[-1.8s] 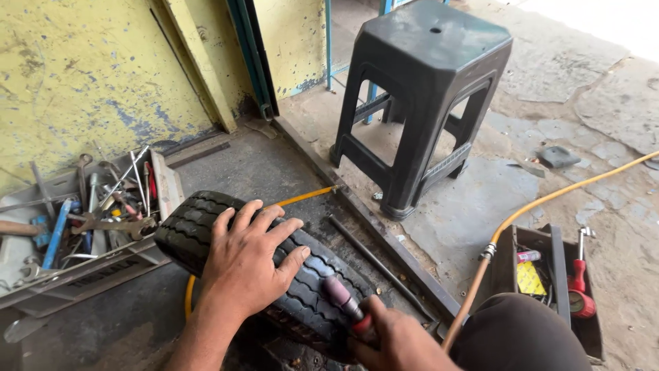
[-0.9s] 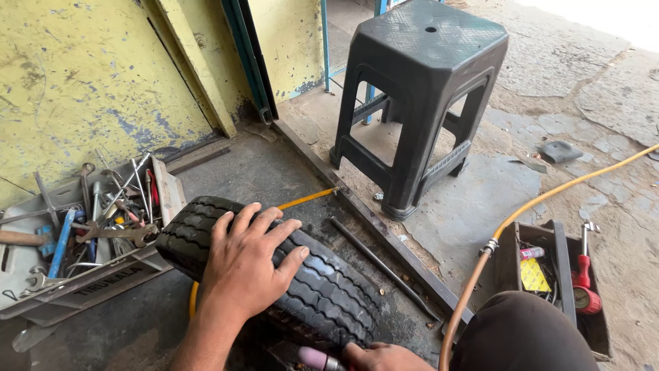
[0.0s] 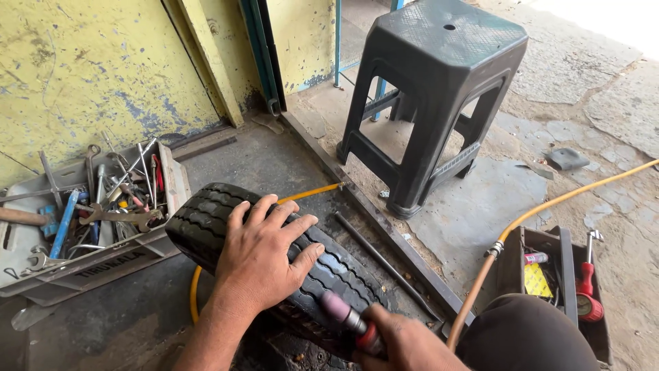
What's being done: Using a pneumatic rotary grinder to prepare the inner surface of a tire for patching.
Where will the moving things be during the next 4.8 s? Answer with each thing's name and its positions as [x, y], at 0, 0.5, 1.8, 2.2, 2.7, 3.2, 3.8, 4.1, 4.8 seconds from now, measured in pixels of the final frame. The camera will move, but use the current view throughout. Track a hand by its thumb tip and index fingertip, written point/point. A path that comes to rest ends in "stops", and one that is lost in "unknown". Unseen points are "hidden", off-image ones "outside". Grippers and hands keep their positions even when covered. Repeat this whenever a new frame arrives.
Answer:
pneumatic rotary grinder with pink stone: [368, 334] [369, 333] [371, 329] [374, 325] [375, 325] [376, 322] [369, 344] stops
right hand: [365, 354]/[371, 328] [371, 349]/[373, 327] [365, 357]/[367, 331] [364, 352]/[371, 328] [368, 353]/[374, 327] [368, 349]/[376, 325] [363, 368]/[371, 340] stops

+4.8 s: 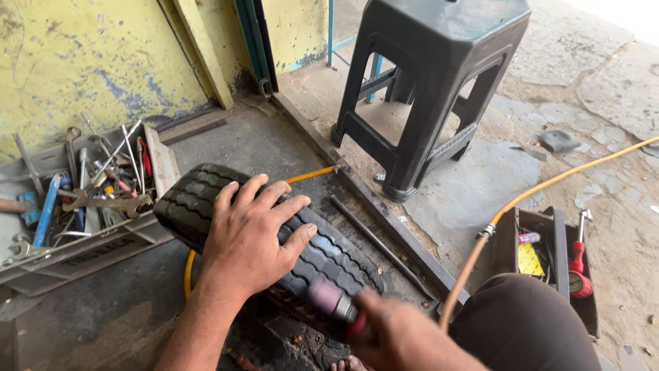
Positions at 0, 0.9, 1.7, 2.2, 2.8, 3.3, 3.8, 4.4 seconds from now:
pneumatic rotary grinder with pink stone: [357, 322] [395, 281] [357, 318] [349, 329] [351, 302] [332, 351] [388, 286] [363, 306]
left hand: [312, 229]/[304, 196] [296, 225]/[288, 197] stops
right hand: [355, 348]/[361, 319] [366, 302]/[383, 285] [343, 337]/[361, 314] [343, 341]/[354, 318] [336, 328]/[348, 305] [341, 348]/[333, 337] [365, 298]/[371, 272] [347, 336]/[363, 312]

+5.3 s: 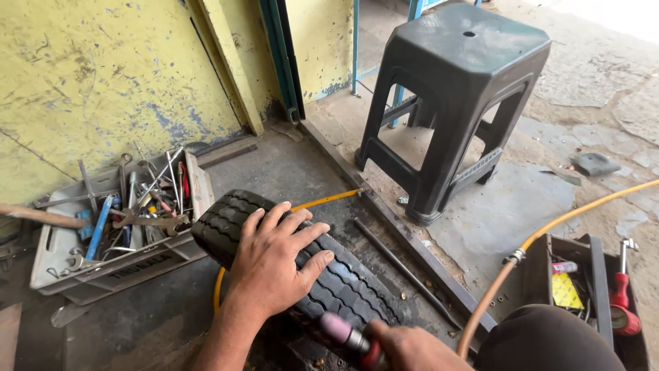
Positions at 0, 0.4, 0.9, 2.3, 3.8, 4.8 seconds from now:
pneumatic rotary grinder with pink stone: [372, 352] [379, 333] [378, 342] [385, 326] [401, 305] [396, 300]
left hand: [331, 254]/[324, 225] [333, 254]/[325, 224] [335, 255]/[328, 224] [335, 256]/[328, 225] [245, 218]/[230, 200] [279, 286]/[301, 285]
right hand: [375, 353]/[373, 331] [370, 364]/[373, 330] [380, 348]/[376, 330] [372, 358]/[378, 324] [382, 318]/[383, 281] [360, 310]/[373, 273]

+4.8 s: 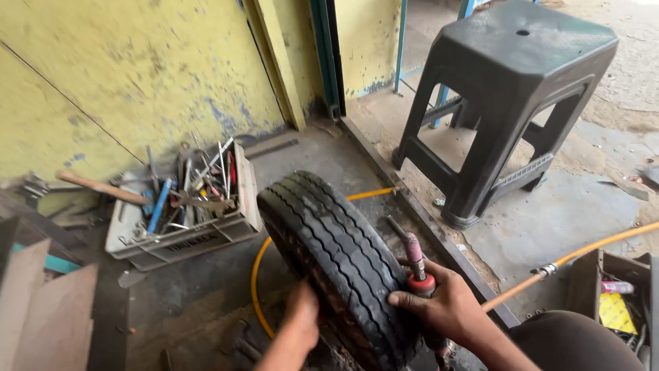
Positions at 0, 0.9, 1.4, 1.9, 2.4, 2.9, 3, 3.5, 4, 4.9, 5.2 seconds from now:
small black rubber tire: [338, 268] [341, 270] [334, 261] [332, 255] [332, 262] [330, 263] [329, 264] [337, 266] [339, 268] stops
pneumatic rotary grinder with pink stone: [425, 293] [434, 297] [437, 297] [434, 290] [440, 287] [427, 323] [425, 319] [429, 318] [426, 330] stops
left hand: [314, 271]/[334, 273] [317, 262]/[303, 237] [412, 274]/[424, 257] [367, 267]/[382, 268] [321, 192]/[332, 184] [307, 185]/[314, 179] [310, 189]/[317, 183] [337, 193]/[343, 189] [337, 195]/[343, 192] [347, 199]/[351, 195] [346, 199]/[350, 195]
right hand: [389, 297]/[404, 267] [397, 291]/[417, 274] [405, 299]/[416, 280] [404, 287]/[418, 274] [413, 289]/[427, 272] [412, 336]/[420, 308] [411, 333]/[419, 309] [419, 322]/[426, 307] [414, 332]/[421, 324] [406, 343]/[414, 336] [407, 339]/[412, 333]

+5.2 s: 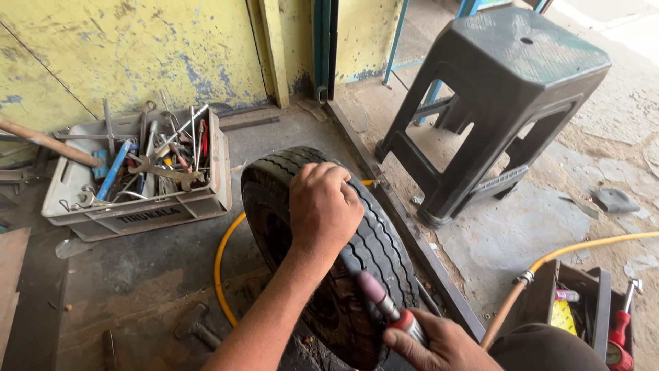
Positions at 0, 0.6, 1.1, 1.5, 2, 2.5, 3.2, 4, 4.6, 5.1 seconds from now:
pneumatic rotary grinder with pink stone: [404, 323] [402, 321] [394, 332] [401, 317] [398, 324] [396, 326] [394, 328] [394, 330] [393, 332] [389, 336]
left hand: [340, 182]/[344, 178] [329, 180]/[335, 176] [333, 181]/[339, 176] [336, 181]/[342, 178] [333, 182]/[338, 178] [331, 181]/[336, 178] [329, 185]/[335, 182] [325, 186]/[333, 183] [336, 187]/[342, 184] [334, 186]/[341, 182]
right hand: [391, 335]/[391, 327] [389, 336]/[393, 331] [381, 343]/[386, 329] [386, 328]/[392, 319] [382, 337]/[390, 327] [379, 343]/[389, 332] [383, 346]/[388, 338] [381, 340]/[388, 333] [382, 347]/[386, 337] [378, 349]/[386, 342]

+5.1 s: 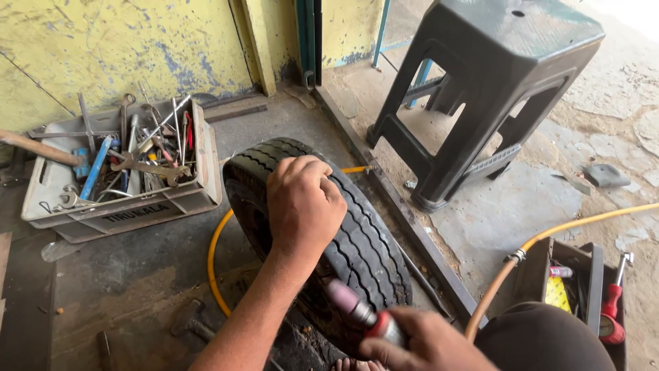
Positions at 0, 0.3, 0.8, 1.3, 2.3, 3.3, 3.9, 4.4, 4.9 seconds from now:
pneumatic rotary grinder with pink stone: [382, 326] [390, 309] [388, 317] [392, 313] [393, 302] [380, 326] [383, 314] [365, 337] [374, 327]
left hand: [322, 176]/[329, 171] [323, 176]/[329, 172] [316, 176]/[323, 173] [309, 176]/[318, 172] [312, 175]/[319, 172] [307, 175]/[316, 171] [304, 172]/[311, 168] [311, 175]/[318, 171] [310, 178]/[319, 174]
right hand: [371, 339]/[379, 331] [371, 327]/[378, 317] [374, 325]/[377, 315] [372, 336]/[376, 325] [372, 329]/[380, 323] [367, 336]/[373, 322] [362, 334]/[371, 321] [362, 347]/[368, 327] [362, 337]/[369, 327]

